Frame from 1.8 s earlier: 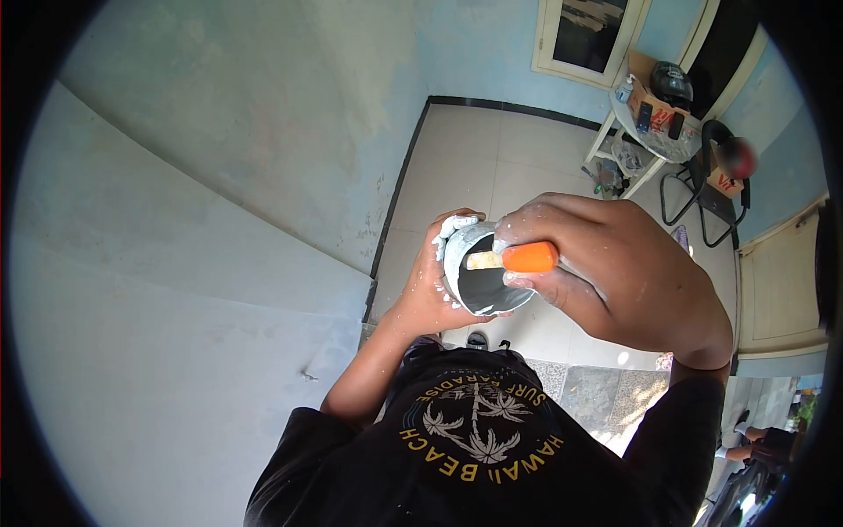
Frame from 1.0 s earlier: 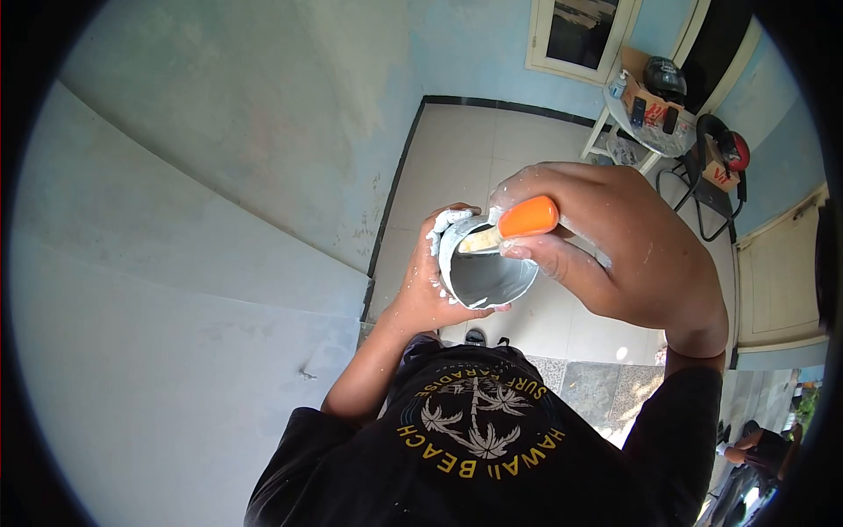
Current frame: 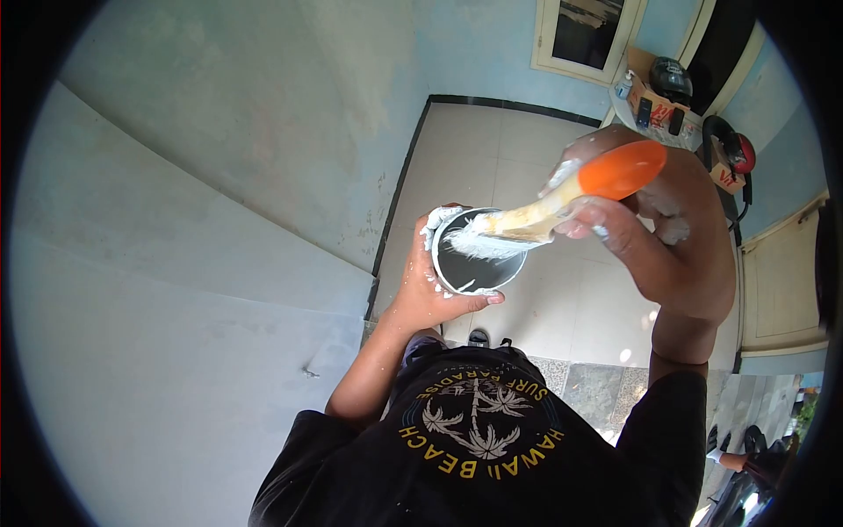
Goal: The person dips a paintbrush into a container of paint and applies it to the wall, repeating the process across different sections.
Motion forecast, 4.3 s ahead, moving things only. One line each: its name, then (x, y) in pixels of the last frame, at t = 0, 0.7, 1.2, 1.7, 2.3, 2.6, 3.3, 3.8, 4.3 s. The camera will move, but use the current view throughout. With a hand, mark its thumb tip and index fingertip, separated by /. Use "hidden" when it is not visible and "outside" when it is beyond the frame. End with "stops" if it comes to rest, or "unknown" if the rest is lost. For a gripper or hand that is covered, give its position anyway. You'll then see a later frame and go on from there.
paint-smeared plastic cup: (479, 252) (467, 232) (470, 219) (469, 215) (350, 181) (280, 164) (285, 118) (294, 97) (292, 94)
paintbrush with orange-tipped wooden handle: (537, 216) (519, 210) (551, 180) (548, 185) (405, 60) (388, 98) (373, 64) (341, 8) (358, 63)
left hand: (500, 302)/(456, 212) (487, 281)/(452, 206) (489, 266)/(450, 195) (488, 265)/(446, 186) (366, 207)/(336, 174) (299, 168)/(281, 163) (302, 108)/(276, 132) (314, 85)/(285, 112) (310, 83)/(284, 107)
right hand: (584, 221)/(574, 180) (560, 232)/(554, 188) (611, 224)/(613, 182) (604, 209)/(617, 163) (438, 29)/(437, 29) (414, 104)/(411, 105) (377, 72)/(376, 73) (350, 12)/(349, 5) (362, 60)/(358, 57)

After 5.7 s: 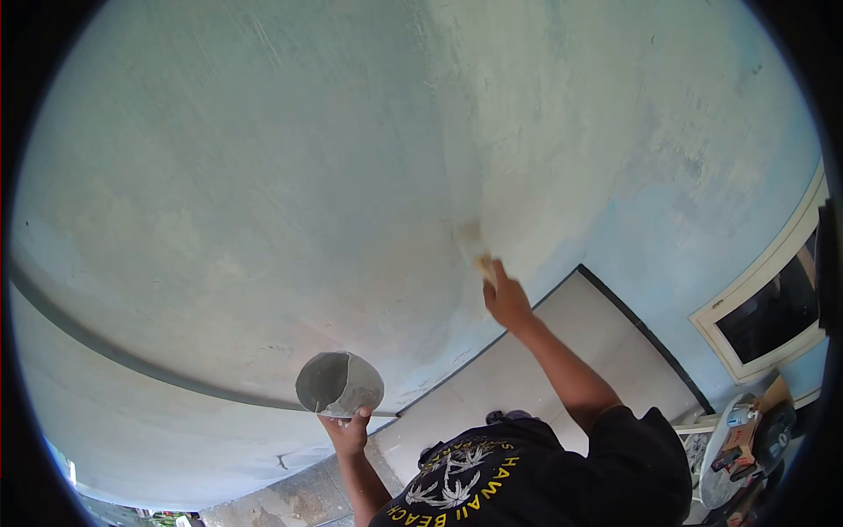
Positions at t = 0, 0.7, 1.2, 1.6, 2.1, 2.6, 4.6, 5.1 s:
paintbrush with orange-tipped wooden handle: (483, 260) (482, 196) (481, 135) (469, 188) (459, 41) (502, 268) hidden (385, 54)
left hand: (363, 409)/(324, 381) (360, 412)/(323, 387) (364, 411)/(327, 382) (367, 408)/(330, 380) (364, 409)/(327, 378) (366, 408)/(332, 375) stops
right hand: (489, 282)/(495, 259) (490, 223)/(492, 189) (509, 156)/(502, 114) (490, 216)/(487, 186) (492, 68)/(486, 31) (514, 276)/(510, 256) unknown

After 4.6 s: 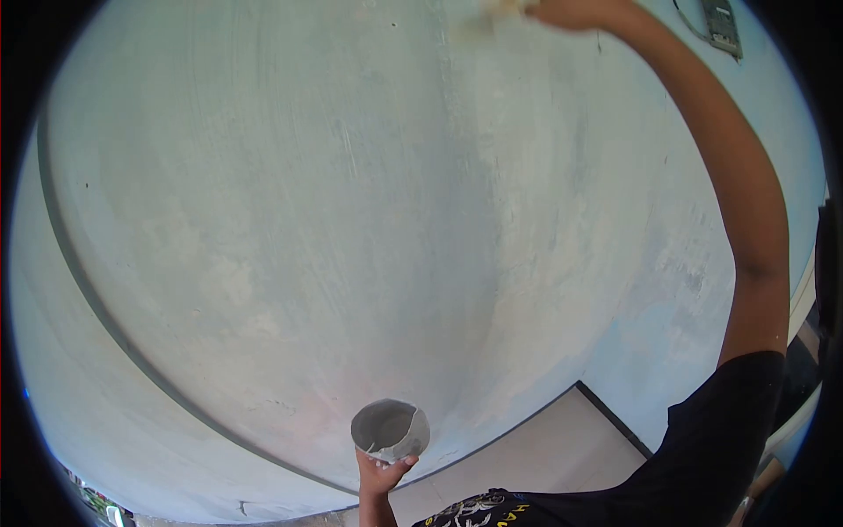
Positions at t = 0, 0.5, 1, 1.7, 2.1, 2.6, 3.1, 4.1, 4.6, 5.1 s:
paintbrush with orange-tipped wooden handle: (507, 11) (511, 173) (506, 87) outside (487, 53) (467, 45) outside (516, 81) (517, 130) (515, 115)
left hand: (414, 456)/(387, 418) (419, 456)/(386, 417) (425, 464)/(384, 424) (427, 462)/(386, 426) (420, 459)/(389, 426) (419, 457)/(389, 420) (410, 459)/(389, 411) (410, 451)/(395, 403) (413, 452)/(396, 409) (413, 459)/(399, 415)
right hand: outside (555, 179)/(527, 166) outside outside (527, 78)/(495, 47) (501, 37)/(483, 14) (543, 23)/outside outside (556, 147)/(539, 123) outside

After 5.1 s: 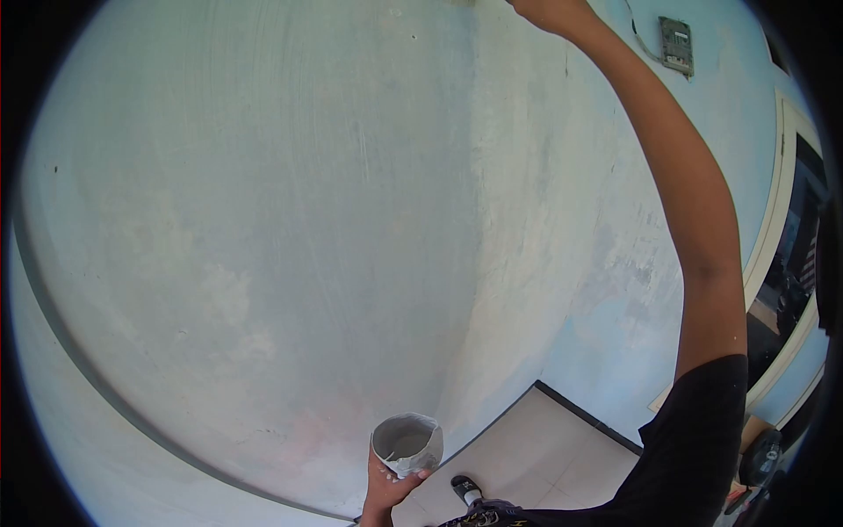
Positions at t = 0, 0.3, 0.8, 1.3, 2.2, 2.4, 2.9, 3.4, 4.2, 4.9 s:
paint-smeared plastic cup: (407, 445) (406, 447) (401, 446) (405, 441) (402, 447) (399, 446) (398, 446) (399, 447) (404, 447) (400, 465)
paintbrush with orange-tipped wooden handle: (511, 151) (511, 143) outside (581, 218) (571, 211) (548, 158) (516, 24) (534, 263) (565, 101) (557, 272)
left hand: (427, 470)/(402, 431) (428, 471)/(397, 431) (431, 472)/(394, 431) (434, 467)/(397, 424) (430, 476)/(395, 431) (426, 474)/(393, 427) (424, 472)/(391, 430) (416, 469)/(385, 437) (420, 469)/(390, 438) (420, 487)/(387, 457)
right hand: outside (541, 166)/(528, 141) outside (607, 227)/(598, 215) (597, 213)/(589, 197) (573, 166)/(569, 153) (532, 50)/(531, 20) (555, 269)/(546, 254) (591, 137)/(583, 89) outside

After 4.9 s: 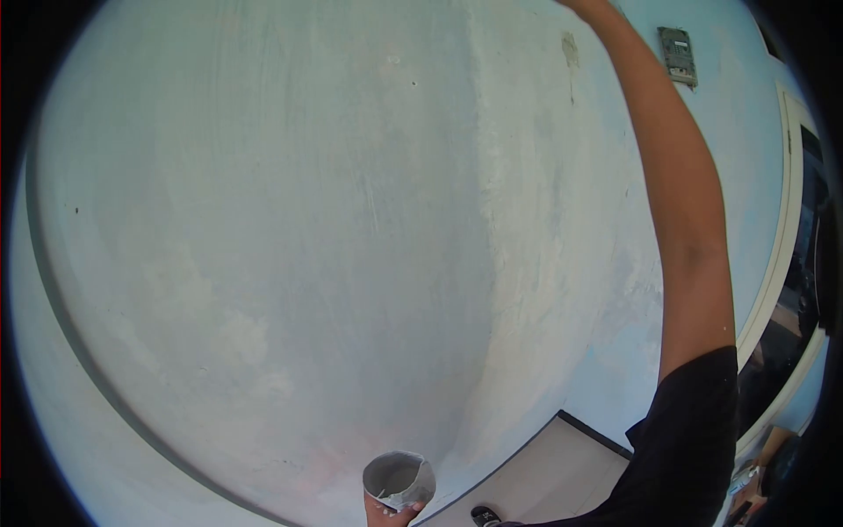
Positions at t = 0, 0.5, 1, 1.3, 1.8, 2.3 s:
paint-smeared plastic cup: (399, 481) (394, 507) outside outside outside hidden
paintbrush with orange-tipped wooden handle: (535, 299) (530, 383) outside outside hidden hidden
left hand: (416, 501)/(388, 473) outside/(395, 495) outside outside unknown
right hand: outside (556, 392)/(545, 378) outside outside unknown

